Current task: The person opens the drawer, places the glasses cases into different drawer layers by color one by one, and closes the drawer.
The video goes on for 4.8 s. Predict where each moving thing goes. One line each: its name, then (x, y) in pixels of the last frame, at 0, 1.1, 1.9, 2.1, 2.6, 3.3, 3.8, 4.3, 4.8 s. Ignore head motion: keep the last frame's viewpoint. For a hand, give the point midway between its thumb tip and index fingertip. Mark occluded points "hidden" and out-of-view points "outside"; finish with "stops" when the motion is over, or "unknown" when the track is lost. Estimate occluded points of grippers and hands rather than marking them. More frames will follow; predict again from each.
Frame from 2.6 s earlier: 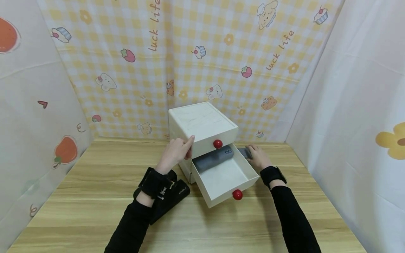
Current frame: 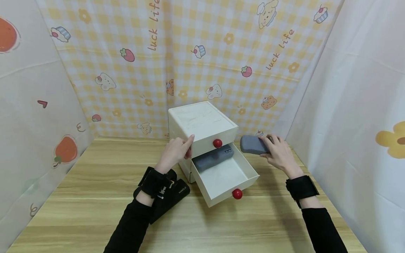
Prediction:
gray glasses case: (258, 145) (226, 169) (221, 175) (221, 174) (221, 174) (221, 170) stops
white drawer with red knob: (226, 177) (226, 177) (226, 177) (226, 177) (226, 177) (226, 177) (226, 180) (226, 177) (219, 166)
right hand: (259, 147) (226, 169) (220, 174) (220, 174) (220, 173) (233, 179) (240, 198) (238, 190) (226, 176)

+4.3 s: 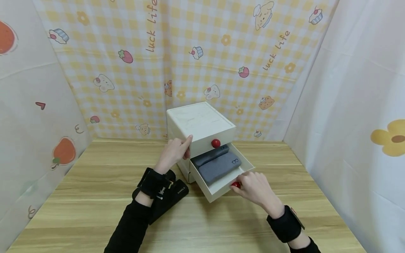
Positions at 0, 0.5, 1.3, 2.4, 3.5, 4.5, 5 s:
white drawer with red knob: (224, 176) (217, 166) (211, 161) stops
left hand: (188, 148) (188, 148) (188, 148) (188, 148) (187, 148) (212, 177) (211, 172)
right hand: (236, 189) (224, 175) (215, 164) (212, 160) (214, 158) (226, 124) (225, 126)

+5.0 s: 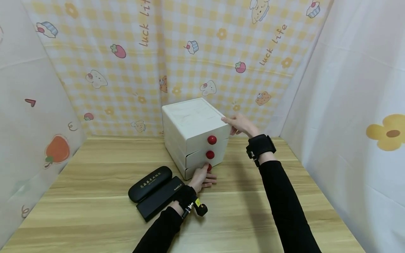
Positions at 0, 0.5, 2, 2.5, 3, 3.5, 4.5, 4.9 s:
white drawer with red knob: (203, 167) (203, 167) (209, 171) (211, 173) (214, 176) (216, 181) stops
left hand: (208, 169) (208, 169) (216, 180) (219, 185) (225, 192) (230, 200) (212, 199) (175, 191)

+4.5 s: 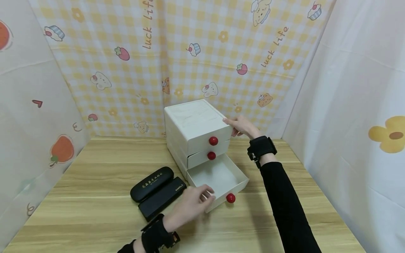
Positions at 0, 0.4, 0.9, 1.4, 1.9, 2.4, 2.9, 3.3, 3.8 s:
black rectangular glasses case: (162, 199) (165, 197) (165, 197) (165, 195) (179, 186) (211, 177) (220, 171) (212, 173) (208, 168)
left hand: (213, 199) (176, 191) (170, 196) (169, 195) (181, 187) (215, 180) (226, 174) (217, 177) (212, 171)

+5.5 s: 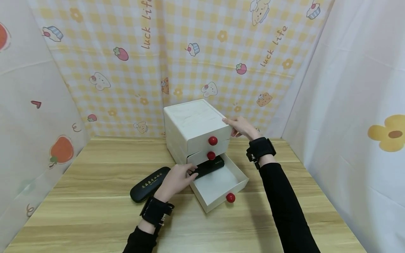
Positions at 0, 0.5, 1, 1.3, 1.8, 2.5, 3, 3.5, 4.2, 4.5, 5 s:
black oval glasses case with gold lettering: (151, 184) (152, 183) (154, 183) (153, 183) (156, 182) (177, 180) (209, 172) (220, 177) (214, 181) (215, 180) (212, 176)
left hand: (195, 173) (168, 172) (156, 181) (156, 181) (158, 181) (182, 179) (213, 173) (225, 178) (219, 180) (221, 181) (231, 189)

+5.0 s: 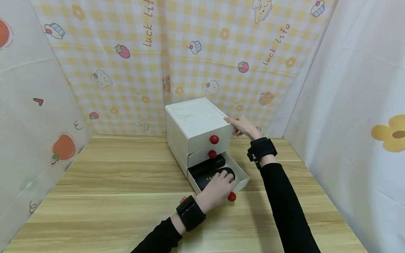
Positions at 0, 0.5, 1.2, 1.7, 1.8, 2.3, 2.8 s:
white drawer with red knob: (220, 183) (219, 182) (219, 181) (216, 175) (215, 173) (212, 169) (209, 167)
left hand: (233, 188) (233, 202) (232, 198) (227, 186) (225, 184) (216, 178) (211, 172)

